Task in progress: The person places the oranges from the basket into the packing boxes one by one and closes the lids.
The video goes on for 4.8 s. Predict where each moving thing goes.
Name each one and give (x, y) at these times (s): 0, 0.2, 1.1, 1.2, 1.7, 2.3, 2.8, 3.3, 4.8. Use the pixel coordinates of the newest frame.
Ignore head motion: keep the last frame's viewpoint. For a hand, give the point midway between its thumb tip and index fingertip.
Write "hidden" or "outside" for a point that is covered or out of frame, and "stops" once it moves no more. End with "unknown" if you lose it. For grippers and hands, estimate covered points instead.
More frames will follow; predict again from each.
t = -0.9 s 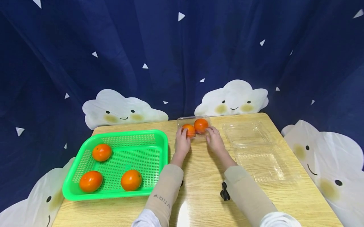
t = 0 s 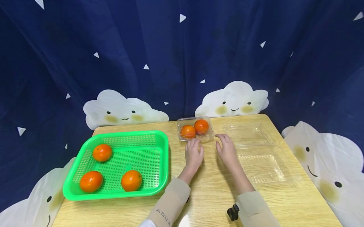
open clear plastic clamshell box: (257, 152) (257, 152) (257, 152) (257, 152) (257, 152) (255, 152) (254, 154) (251, 154) (236, 154)
left hand: (202, 143) (208, 146) (233, 152) (234, 151) (234, 148) (238, 151) (237, 153) (234, 154) (218, 154)
right hand: (217, 139) (225, 141) (272, 150) (275, 152) (287, 160) (293, 166) (292, 170) (289, 170) (271, 166)

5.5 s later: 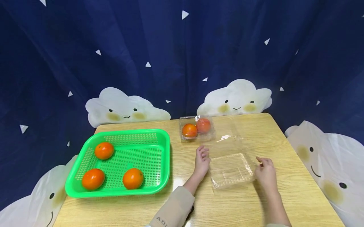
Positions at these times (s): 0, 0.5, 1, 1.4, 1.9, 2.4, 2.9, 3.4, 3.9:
open clear plastic clamshell box: (227, 153) (219, 152) (213, 151) (209, 151) (205, 149) stops
left hand: (208, 152) (200, 151) (194, 152) (188, 150) (185, 150) (184, 150) (183, 149) (189, 149) (187, 152)
right hand: (259, 162) (251, 162) (244, 162) (237, 160) (232, 158) (230, 156) stops

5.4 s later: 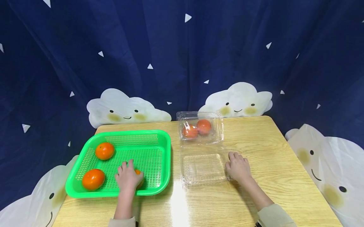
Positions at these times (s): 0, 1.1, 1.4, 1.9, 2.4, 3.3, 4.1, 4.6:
orange: (134, 179) (133, 178) (135, 174) (142, 162) (154, 155) (188, 152) (205, 155) (211, 157)
left hand: (138, 166) (139, 171) (141, 166) (148, 159) (159, 153) (193, 151) (212, 155) (218, 158)

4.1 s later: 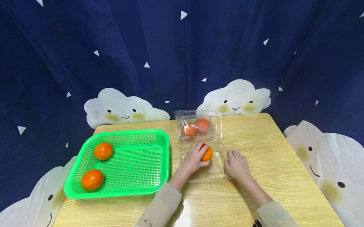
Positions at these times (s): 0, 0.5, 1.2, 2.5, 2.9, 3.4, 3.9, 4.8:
orange: (204, 153) (209, 155) (214, 154) stops
left hand: (211, 154) (217, 156) (221, 156) (219, 154) (213, 154) (201, 154) (185, 153) (144, 152)

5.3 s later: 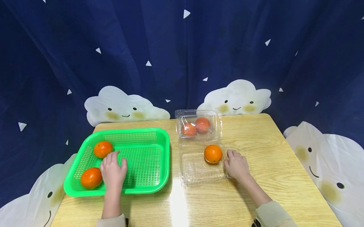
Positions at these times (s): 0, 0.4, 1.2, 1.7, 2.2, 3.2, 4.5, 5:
dark orange: (92, 178) (92, 178) (92, 178) (92, 178) (93, 177) (93, 174) (122, 154) (137, 150)
left hand: (123, 155) (107, 160) (99, 166) (100, 169) (98, 172) (99, 171) (127, 152) (142, 148)

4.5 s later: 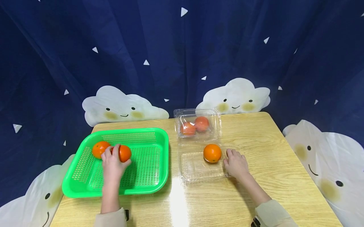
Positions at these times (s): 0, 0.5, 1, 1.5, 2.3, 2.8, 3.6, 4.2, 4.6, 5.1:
dark orange: (121, 154) (135, 150) (151, 147) (171, 149) (190, 157) (198, 162) (203, 165) (205, 167) stops
left hand: (126, 153) (141, 149) (156, 146) (176, 150) (195, 157) (203, 162) (209, 164) stops

